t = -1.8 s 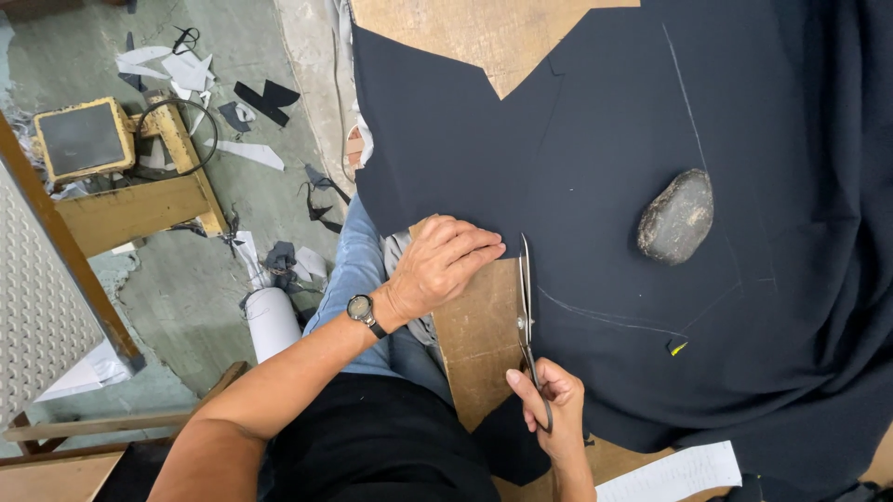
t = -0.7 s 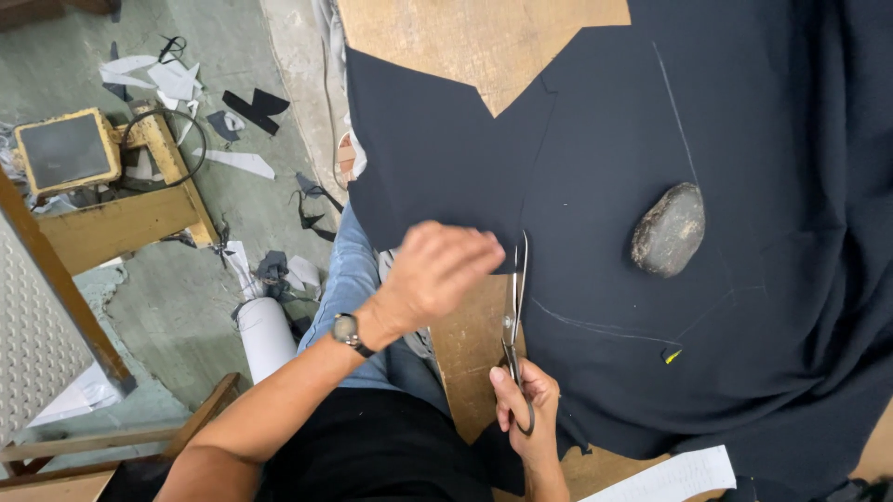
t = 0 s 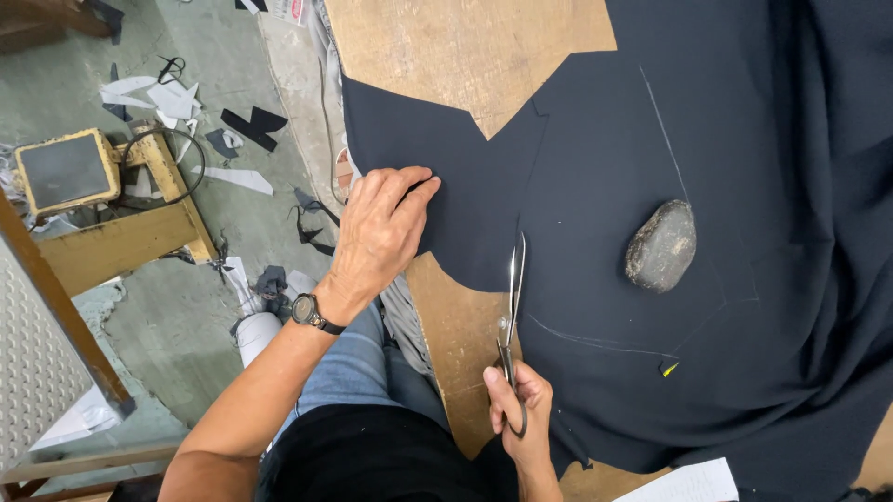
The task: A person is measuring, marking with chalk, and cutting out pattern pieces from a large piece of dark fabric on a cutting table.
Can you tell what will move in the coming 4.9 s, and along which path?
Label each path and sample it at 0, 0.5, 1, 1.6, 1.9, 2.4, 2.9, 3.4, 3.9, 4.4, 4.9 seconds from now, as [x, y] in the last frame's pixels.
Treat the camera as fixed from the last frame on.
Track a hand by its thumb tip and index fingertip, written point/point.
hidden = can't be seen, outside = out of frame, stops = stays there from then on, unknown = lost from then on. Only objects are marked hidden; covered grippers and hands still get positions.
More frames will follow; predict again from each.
metal tailor's scissors: [508, 332] [507, 318] [509, 303] [511, 281] [514, 271] [515, 257] [520, 246] [526, 231] [531, 223] stops
right hand: [486, 369]/[497, 399] [481, 355]/[499, 389] [481, 337]/[498, 373] [481, 315]/[495, 352] [489, 306]/[493, 342] [485, 294]/[499, 333] [489, 283]/[510, 322] [496, 271]/[515, 308] [506, 262]/[527, 300] stops

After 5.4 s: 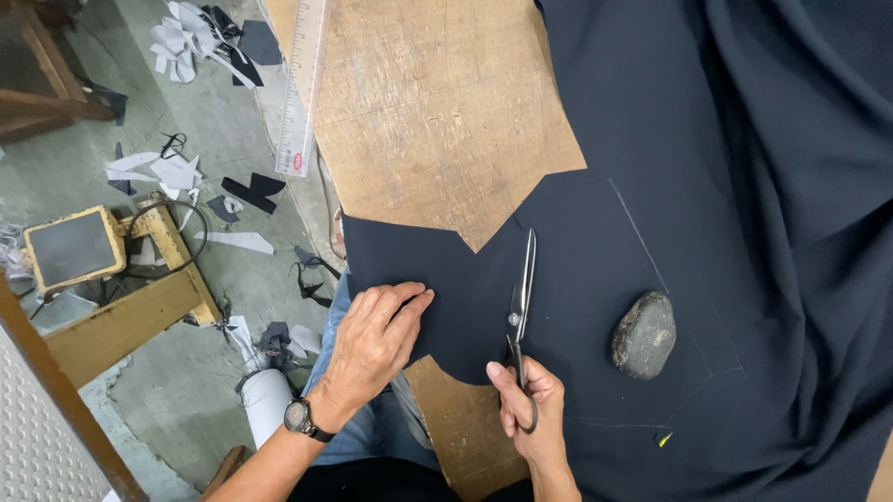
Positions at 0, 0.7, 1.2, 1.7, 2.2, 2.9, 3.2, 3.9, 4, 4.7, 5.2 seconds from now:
metal tailor's scissors: [518, 323] [556, 345] [564, 393] [567, 433] [478, 388] [410, 430] [405, 312] [414, 144] [419, 152] [487, 121] [498, 119]
left hand: [416, 307]/[426, 291] [417, 309]/[426, 292] [427, 335]/[439, 319] [365, 272]/[389, 252] [371, 45]/[399, 18] [429, 54]/[452, 38] [518, 85]/[548, 114] [538, 165]/[547, 193] [536, 165]/[544, 191] [551, 164]/[561, 187] [547, 163]/[561, 186]
right hand: [490, 366]/[512, 399] [560, 392]/[576, 424] [568, 440]/[567, 469] [540, 474]/[527, 501] [427, 412]/[393, 432] [355, 431]/[319, 436] [346, 311]/[302, 294] [379, 123]/[338, 87] [386, 132]/[349, 94] [479, 66]/[451, 23] [494, 67]/[464, 23]

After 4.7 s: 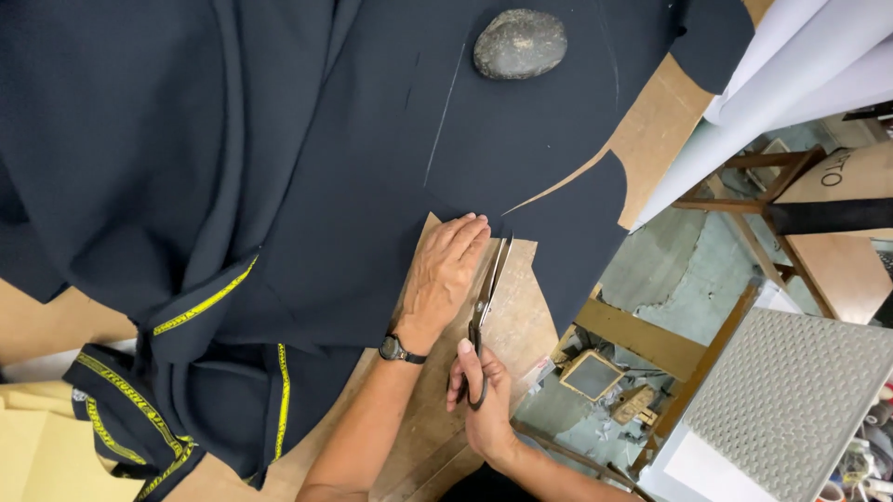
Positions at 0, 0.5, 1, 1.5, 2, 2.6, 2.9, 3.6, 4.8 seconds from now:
metal tailor's scissors: [483, 310] [475, 304] [474, 304] [473, 303] [473, 303] [476, 301] [484, 304] [546, 299] [577, 259]
left hand: [473, 244]/[487, 228] [471, 246]/[484, 228] [471, 246]/[485, 228] [472, 246]/[485, 227] [471, 245]/[485, 226] [474, 246]/[486, 226] [472, 246]/[487, 227] [485, 248]/[498, 237] [503, 252]/[501, 241]
right hand: [464, 344]/[458, 377] [455, 335]/[451, 371] [452, 332]/[454, 370] [452, 332]/[452, 368] [447, 333]/[455, 369] [451, 331]/[456, 366] [474, 336]/[469, 372] [570, 328]/[580, 353] [603, 288]/[629, 293]

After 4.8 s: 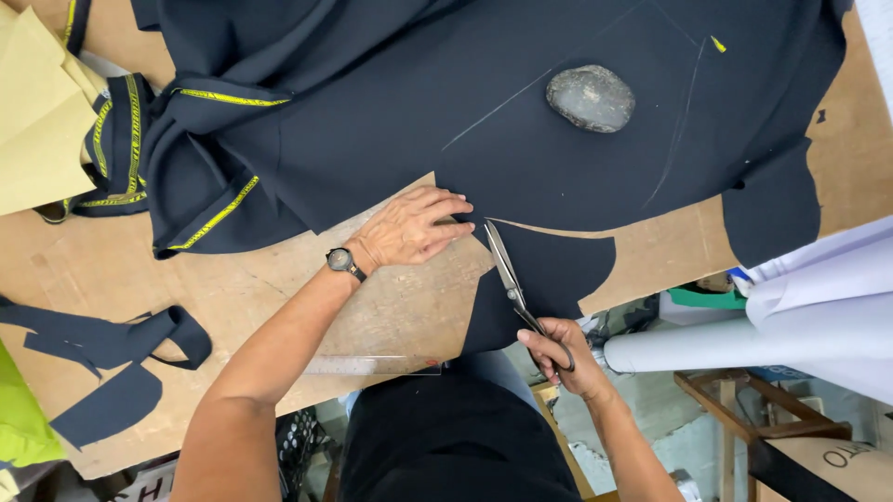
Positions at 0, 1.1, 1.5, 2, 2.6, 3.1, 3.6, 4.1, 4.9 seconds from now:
metal tailor's scissors: [518, 297] [513, 294] [511, 294] [509, 294] [506, 296] [509, 303] [508, 304] [575, 274] [573, 233]
left hand: [458, 235]/[465, 229] [455, 235]/[459, 229] [454, 234]/[458, 230] [454, 235]/[458, 229] [452, 234]/[457, 228] [453, 235]/[456, 229] [452, 232]/[464, 227] [510, 279]/[505, 249] [490, 245]/[492, 227]
right hand: [520, 334]/[537, 355] [504, 335]/[530, 357] [502, 335]/[526, 356] [499, 337]/[521, 359] [496, 338]/[520, 361] [505, 341]/[522, 365] [510, 342]/[527, 371] [592, 317]/[628, 325] [601, 259]/[647, 235]

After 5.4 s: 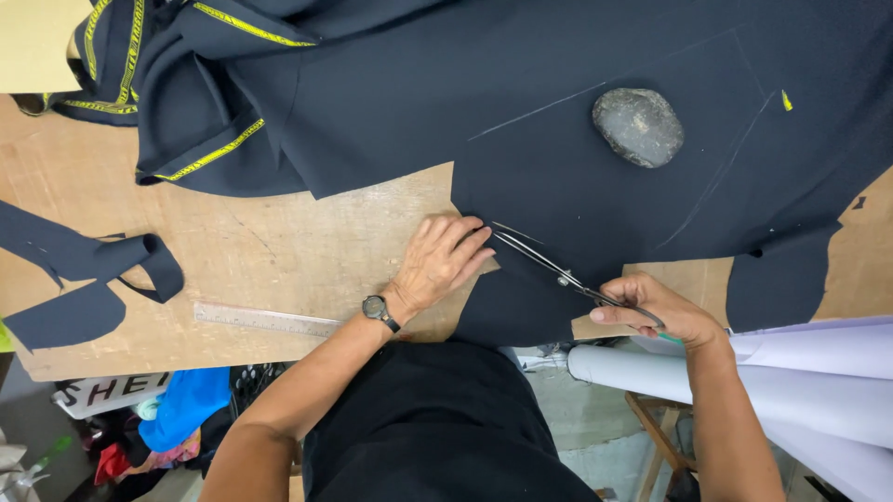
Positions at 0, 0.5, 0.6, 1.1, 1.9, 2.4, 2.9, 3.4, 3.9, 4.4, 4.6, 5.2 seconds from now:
metal tailor's scissors: [571, 280] [572, 280] [569, 282] [569, 286] [554, 294] [555, 298] [557, 295] [531, 305] [537, 305] [536, 300] [540, 302] [541, 307]
dark fabric offcut: [525, 300] [525, 300] [525, 300] [525, 300] [514, 294] [527, 300] [508, 299] [490, 296] stops
left hand: [490, 250]/[489, 232] [491, 246]/[494, 240] [489, 246]/[495, 240] [485, 244]/[493, 238] [481, 235]/[482, 240] [522, 282]/[511, 265] [491, 268]/[502, 269] [464, 262]/[489, 270] [485, 278]/[504, 267] [479, 271]/[500, 260] [477, 268]/[501, 257] [468, 270]/[495, 257]
right hand: [592, 321]/[623, 325] [588, 321]/[613, 331] [585, 323]/[610, 332] [583, 329]/[608, 338] [564, 338]/[589, 350] [565, 341]/[591, 354] [565, 340]/[584, 355] [542, 347]/[555, 364] [557, 341]/[569, 360] [559, 334]/[571, 352] [562, 338]/[574, 353] [569, 336]/[577, 358]

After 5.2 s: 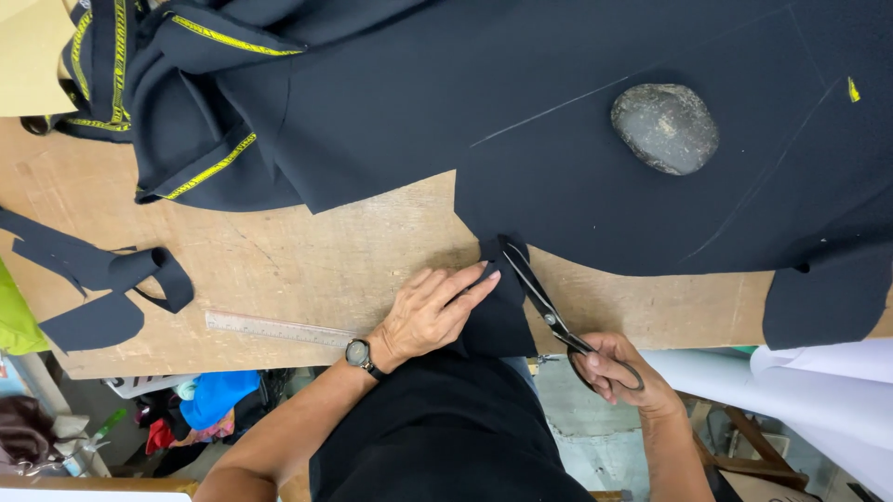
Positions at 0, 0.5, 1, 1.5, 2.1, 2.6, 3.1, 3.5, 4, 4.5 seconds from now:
metal tailor's scissors: [553, 319] [550, 304] [548, 307] [547, 301] [566, 297] [573, 297] [573, 309] [582, 311] [588, 309] [590, 309]
dark fabric offcut: [497, 307] [497, 306] [497, 306] [496, 306] [500, 312] [352, 299] [208, 268] [187, 244] stops
left hand: [468, 292]/[496, 279] [470, 293]/[497, 279] [468, 291]/[496, 277] [463, 293]/[486, 275] [458, 316]/[487, 307] [281, 311]/[285, 266] [68, 139]/[16, 76] [431, 235]/[451, 226] [443, 245]/[454, 233] [456, 250]/[468, 234]
right hand: [581, 354]/[590, 376] [579, 340]/[588, 362] [577, 341]/[587, 362] [568, 340]/[586, 359] [572, 341]/[580, 358] [553, 332]/[564, 361] [541, 331]/[556, 375] [542, 327]/[552, 371] stops

